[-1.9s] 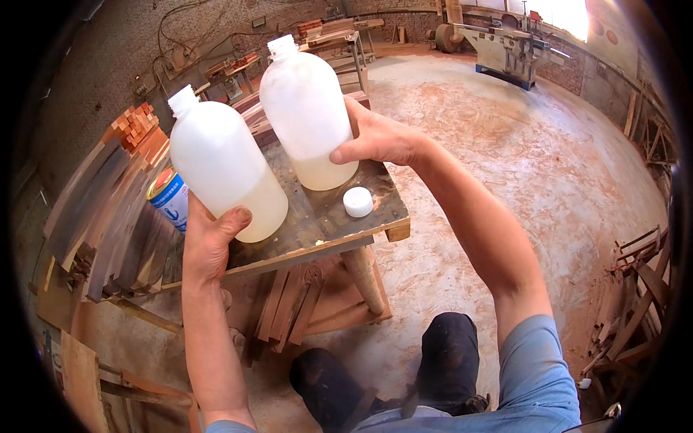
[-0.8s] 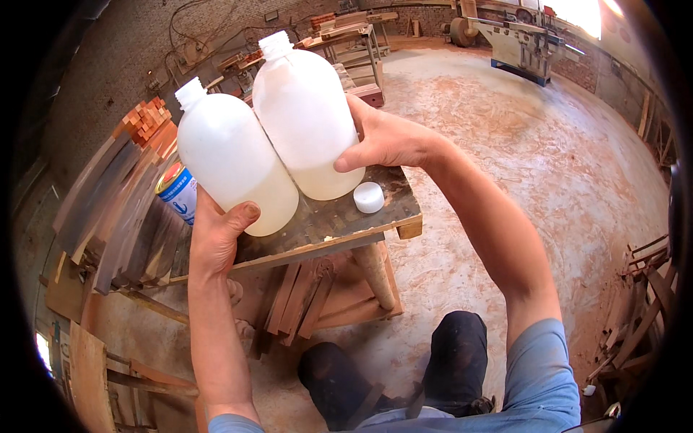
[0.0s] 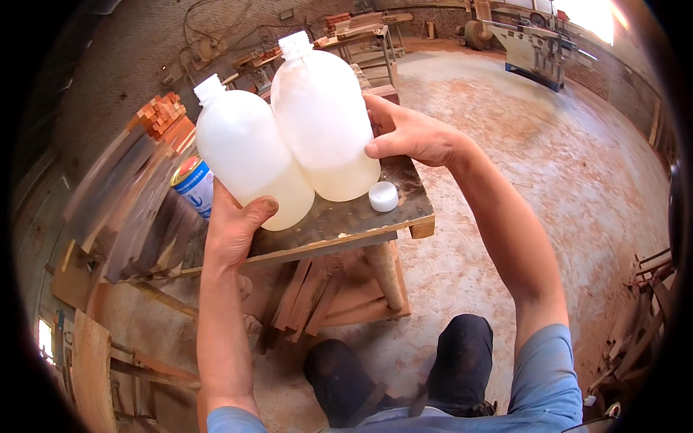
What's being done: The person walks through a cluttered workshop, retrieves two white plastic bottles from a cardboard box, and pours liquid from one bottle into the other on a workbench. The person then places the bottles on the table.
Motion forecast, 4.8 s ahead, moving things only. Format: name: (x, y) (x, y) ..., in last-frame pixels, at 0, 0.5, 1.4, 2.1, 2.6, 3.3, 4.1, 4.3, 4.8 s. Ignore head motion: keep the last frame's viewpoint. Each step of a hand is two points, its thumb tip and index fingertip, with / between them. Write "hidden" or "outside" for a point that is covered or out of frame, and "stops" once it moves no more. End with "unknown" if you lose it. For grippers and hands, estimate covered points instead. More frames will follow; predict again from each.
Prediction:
plain white plastic bottle: (252, 155) (249, 157) (249, 157) (249, 157) (249, 157) (253, 156) (250, 155) (250, 154) (225, 157)
left hand: (280, 199)/(247, 151) (232, 229)/(192, 192) (346, 189)/(318, 153) (354, 206)/(316, 165) (356, 209)/(315, 165) (281, 189)/(224, 150) (285, 186)/(241, 146) (290, 184)/(246, 145) (248, 191)/(215, 149)
right hand: (359, 162)/(343, 105) (358, 171)/(328, 117) (362, 167)/(345, 116) (355, 178)/(339, 126) (352, 179)/(344, 129) (420, 163)/(415, 125) (404, 219)/(408, 188) stops

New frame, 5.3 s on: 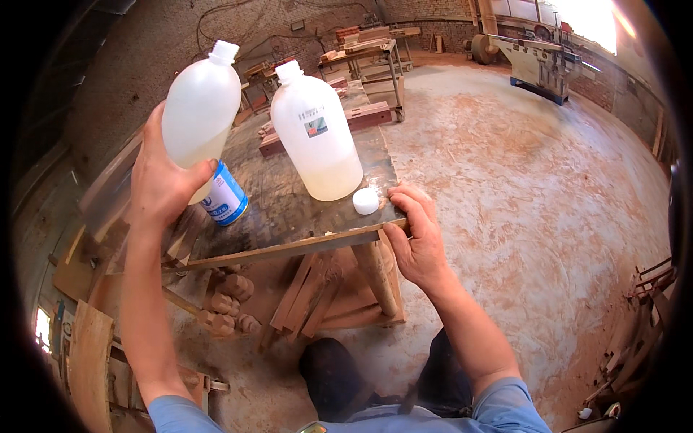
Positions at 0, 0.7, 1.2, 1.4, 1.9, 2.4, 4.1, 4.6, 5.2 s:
plain white plastic bottle: (200, 117) (221, 100) (218, 97) (218, 97) (218, 93) (218, 90) hidden (217, 88) (218, 87)
left hand: (204, 162)/(170, 102) (199, 143)/(187, 75) (195, 133)/(186, 68) (194, 131)/(188, 67) (190, 129)/(187, 62) (189, 124)/(188, 60) unknown

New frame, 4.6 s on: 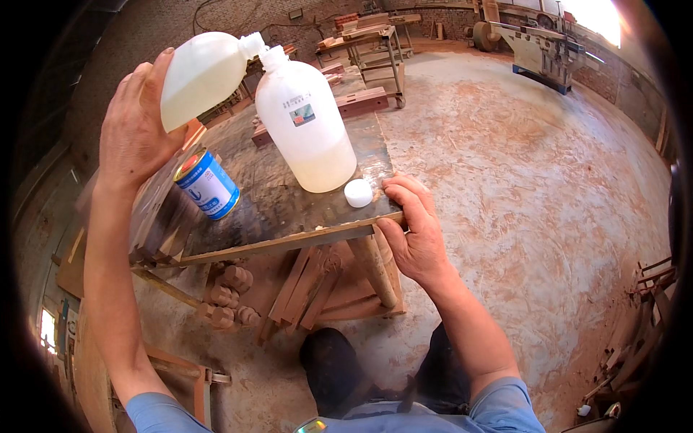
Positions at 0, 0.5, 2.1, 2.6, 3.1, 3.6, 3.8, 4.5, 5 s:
plain white plastic bottle: (202, 79) (203, 79) (201, 77) (200, 77) (205, 91) (206, 108) (210, 136) (240, 158) (240, 156)
left hand: (174, 116)/(170, 51) (177, 115)/(171, 50) (173, 115)/(171, 49) (171, 116)/(169, 49) (183, 130)/(170, 63) (214, 150)/(177, 96) (228, 157)/(199, 121) (262, 189)/(238, 150) (273, 197)/(245, 151)
right hand: (377, 221)/(386, 190) (377, 221)/(386, 190) (376, 223)/(385, 190) (376, 222)/(385, 190) (377, 221)/(385, 190) (378, 220)/(386, 189) (378, 220)/(385, 189) (384, 218)/(392, 187) (392, 150)/(401, 107)

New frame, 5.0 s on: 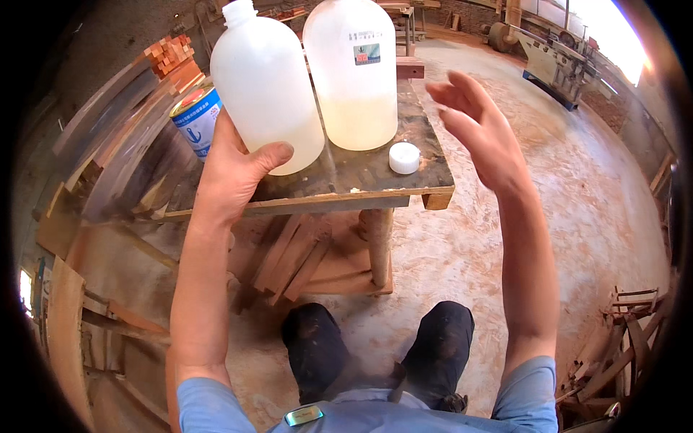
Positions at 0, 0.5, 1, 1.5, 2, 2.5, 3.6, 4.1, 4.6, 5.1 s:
white plastic bottle with small label: (352, 71) (354, 73) (355, 70) (406, 39) (451, 24) (457, 28) outside outside outside outside
left hand: (300, 147)/(264, 91) (274, 146)/(232, 108) (370, 157)/(336, 113) (411, 116)/(368, 68) (503, 108)/(433, 47) (515, 123)/(416, 42) (236, 157)/(235, 159) stops
right hand: (440, 120)/(446, 81) (372, 113)/(372, 64) (372, 118)/(364, 69) (425, 68)/(408, 51) (520, 83)/(469, 64) (543, 101)/(463, 69) outside outside outside outside

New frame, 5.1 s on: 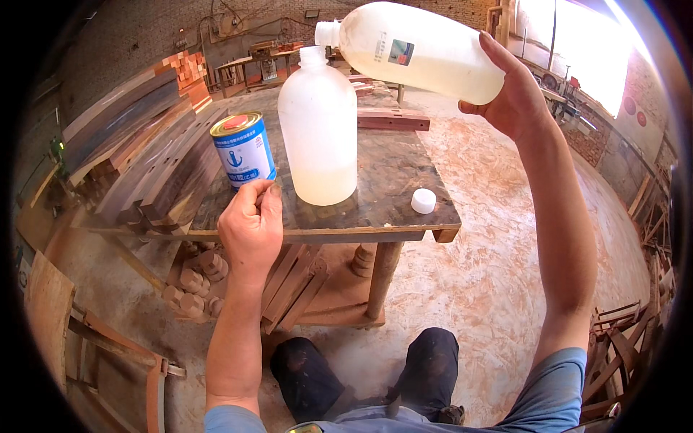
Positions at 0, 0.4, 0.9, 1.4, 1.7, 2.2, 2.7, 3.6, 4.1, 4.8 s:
right hand: (481, 31)/(457, 42) (483, 26)/(465, 39) (483, 21)/(464, 34) (482, 17)/(464, 31) (481, 14)/(461, 29) (482, 11)/(455, 22) (478, 8)/(456, 19) (481, 4)/(455, 17) stops

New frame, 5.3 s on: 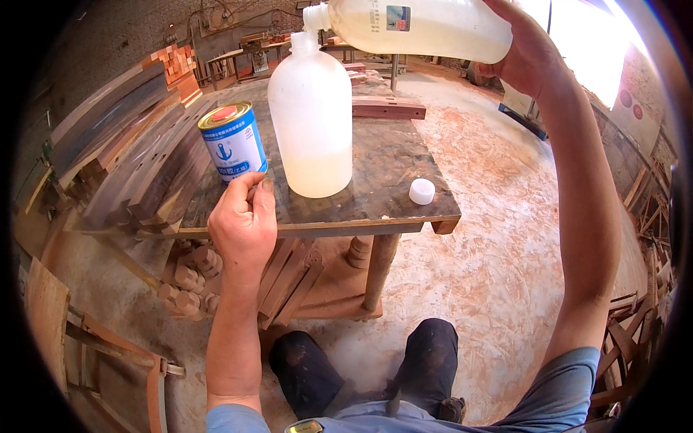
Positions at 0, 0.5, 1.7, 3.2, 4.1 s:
white plastic bottle with small label: (414, 26) (414, 26) (403, 64) (403, 105) (385, 108)
left hand: (267, 182)/(260, 178) (268, 181)/(260, 178) (262, 183)/(256, 176) (395, 152)/(374, 127) (318, 172)/(294, 135)
right hand: outside outside/(448, 1) (473, 62)/(440, 68) (407, 154)/(395, 119) (393, 157)/(382, 125)

